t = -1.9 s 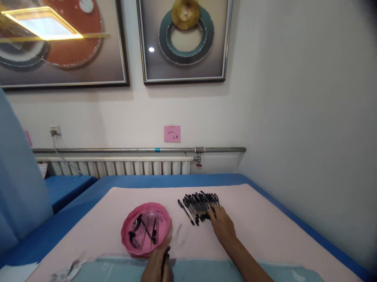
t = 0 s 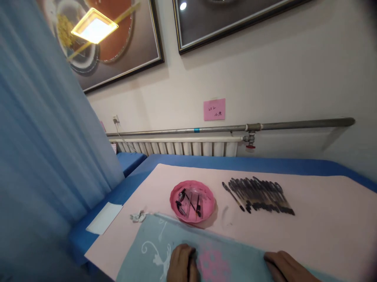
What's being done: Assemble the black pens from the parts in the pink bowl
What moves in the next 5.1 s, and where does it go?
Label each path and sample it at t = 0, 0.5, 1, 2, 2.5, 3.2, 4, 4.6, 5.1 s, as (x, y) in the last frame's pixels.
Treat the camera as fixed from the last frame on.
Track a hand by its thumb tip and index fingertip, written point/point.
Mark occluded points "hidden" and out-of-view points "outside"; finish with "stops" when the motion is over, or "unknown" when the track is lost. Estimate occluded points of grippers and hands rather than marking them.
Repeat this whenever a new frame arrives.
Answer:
clear pen barrel: hidden (185, 199) (185, 187) (192, 185) (195, 186) (193, 189) (181, 185) (181, 184) (184, 185)
black ink refill: (191, 203) (191, 203) (191, 203) (211, 165) (212, 164) (200, 172) (178, 177) (175, 179) (179, 179)
left hand: (189, 258)/(195, 251) (188, 199)/(191, 199) (186, 191)/(188, 194) (191, 190)/(194, 188) (192, 193)/(195, 189) (193, 189)/(196, 187) (181, 180)/(180, 179) (180, 181)/(177, 181) (184, 181)/(181, 181)

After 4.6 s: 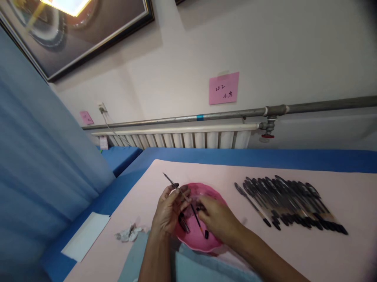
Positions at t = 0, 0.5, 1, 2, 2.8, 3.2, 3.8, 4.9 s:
clear pen barrel: (181, 193) (186, 194) (186, 194) (186, 195) (187, 195) (202, 196) (213, 188) (210, 189)
black ink refill: (174, 185) (179, 186) (178, 186) (179, 186) (181, 186) (201, 186) (213, 180) (209, 181)
black pen end plug: (199, 208) (197, 203) (197, 203) (197, 205) (197, 205) (204, 213) (213, 202) hidden
left hand: (180, 188)/(177, 187) (187, 189)/(182, 188) (187, 188)/(183, 187) (186, 190)/(184, 188) (189, 192)/(187, 191) (185, 191)/(184, 187) (178, 201)/(181, 196) (180, 193)/(181, 188)
right hand: (201, 211)/(195, 211) (199, 206)/(195, 206) (199, 205)/(197, 209) (198, 206)/(192, 202) (198, 206)/(193, 203) (203, 197)/(200, 190) (212, 190)/(211, 183) (211, 193)/(208, 185)

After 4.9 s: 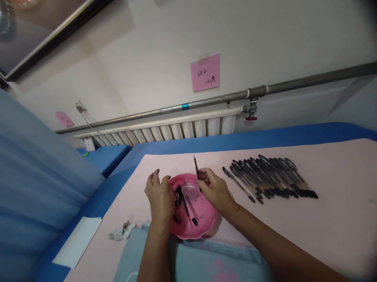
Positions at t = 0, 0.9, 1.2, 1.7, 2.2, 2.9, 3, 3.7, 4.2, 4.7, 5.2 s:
clear pen barrel: (199, 176) (198, 178) (190, 185) (188, 186) (187, 187) (187, 186) (187, 186) (186, 186) (186, 187) (186, 187) (183, 189)
small black pen sleeve: hidden (180, 190) (170, 175) (171, 176) (170, 175) (171, 182) (167, 188) hidden hidden hidden hidden
silver pen tip cone: hidden hidden hidden hidden hidden hidden hidden hidden hidden (178, 194) (166, 182)
left hand: (170, 184)/(172, 180) (181, 191)/(184, 189) (169, 176)/(166, 175) (170, 176)/(167, 175) (175, 177)/(173, 174) (176, 183)/(177, 182) (172, 189)/(174, 189) (175, 196)/(178, 198) (177, 199)/(184, 194) (179, 195)/(181, 190) (167, 182)/(163, 180)
right hand: (199, 180)/(197, 173) (200, 181)/(195, 175) (194, 188)/(186, 184) (193, 189)/(185, 186) (192, 190)/(186, 189) (193, 190)/(186, 187) (192, 190)/(185, 187) (193, 191)/(185, 188) (193, 191)/(185, 189) (193, 191)/(185, 189) (190, 192)/(183, 190)

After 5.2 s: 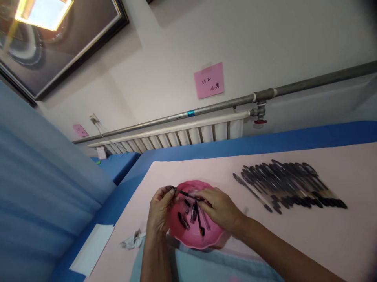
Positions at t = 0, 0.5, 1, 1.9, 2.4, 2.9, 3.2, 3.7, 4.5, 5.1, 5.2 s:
left hand: (176, 189)/(172, 188) (176, 192)/(174, 189) (177, 194)/(175, 190) (176, 188)/(172, 188) (176, 189)/(174, 191) (179, 189)/(179, 190) (179, 187)/(179, 187) (179, 185)/(178, 189) (181, 187)/(179, 191) (181, 188)/(180, 188) (181, 188)/(181, 187)
right hand: (200, 200)/(192, 198) (199, 200)/(193, 199) (198, 201)/(192, 202) (198, 204)/(189, 202) (197, 204)/(188, 202) (198, 203)/(189, 202) (197, 203)/(187, 201) (197, 204)/(188, 202) (196, 205)/(188, 204) stops

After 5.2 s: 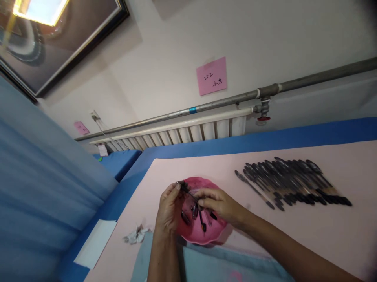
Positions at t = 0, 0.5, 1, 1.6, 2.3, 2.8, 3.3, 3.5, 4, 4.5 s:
clear pen barrel: (195, 199) (204, 186) (200, 190) (189, 194) (234, 187) (248, 192) stops
silver pen tip cone: (179, 183) (190, 166) (185, 174) hidden hidden hidden hidden hidden hidden hidden
black pen cap: (195, 211) (193, 206) (172, 185) (171, 185) (225, 176) (237, 176) stops
clear pen barrel: hidden (206, 212) (206, 212) (206, 212) (206, 212) (206, 212) (199, 199) (197, 190) (189, 196) (189, 197)
black ink refill: (201, 216) (201, 216) (201, 216) (201, 216) (201, 216) (201, 216) (198, 205) (186, 193) (153, 188) (155, 187)
left hand: (183, 185)/(183, 184) (196, 209)/(196, 206) (177, 187)/(175, 188) (177, 185)/(173, 186) (183, 186)/(183, 187) (194, 203)/(199, 200) (201, 208)/(201, 211) (191, 196)/(191, 200) (166, 184)/(164, 186) (166, 184)/(164, 186)
right hand: (200, 202)/(193, 202) (206, 186)/(198, 182) (202, 192)/(195, 189) (203, 201)/(194, 201) (237, 189)/(229, 186) (212, 196)/(207, 198) (204, 202)/(200, 199) (205, 196)/(199, 194) (204, 202)/(195, 201) (204, 203)/(196, 203)

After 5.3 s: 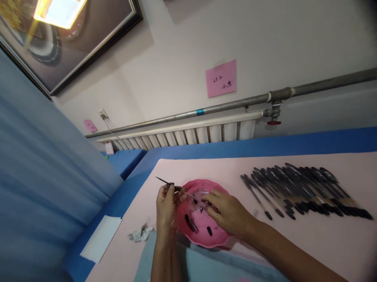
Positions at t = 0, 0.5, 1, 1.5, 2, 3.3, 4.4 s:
clear pen barrel: (199, 200) (201, 198) (213, 188) (214, 187) (217, 182) stops
black ink refill: (170, 184) (195, 192) (213, 179) (212, 179) (221, 172) (225, 172) (225, 171)
black pen end plug: (210, 231) (210, 231) (210, 231) (208, 212) (206, 196) stops
left hand: (176, 183)/(174, 186) (186, 183)/(187, 184) (196, 201)/(198, 200) (207, 225)/(208, 227) (209, 201)/(207, 200) (205, 192)/(200, 196) (204, 191)/(200, 194)
right hand: (209, 205)/(201, 204) (210, 203)/(200, 201) (211, 191)/(211, 191) (212, 191)/(212, 191) (215, 182)/(217, 183) (214, 180)/(218, 182) (212, 182)/(212, 185)

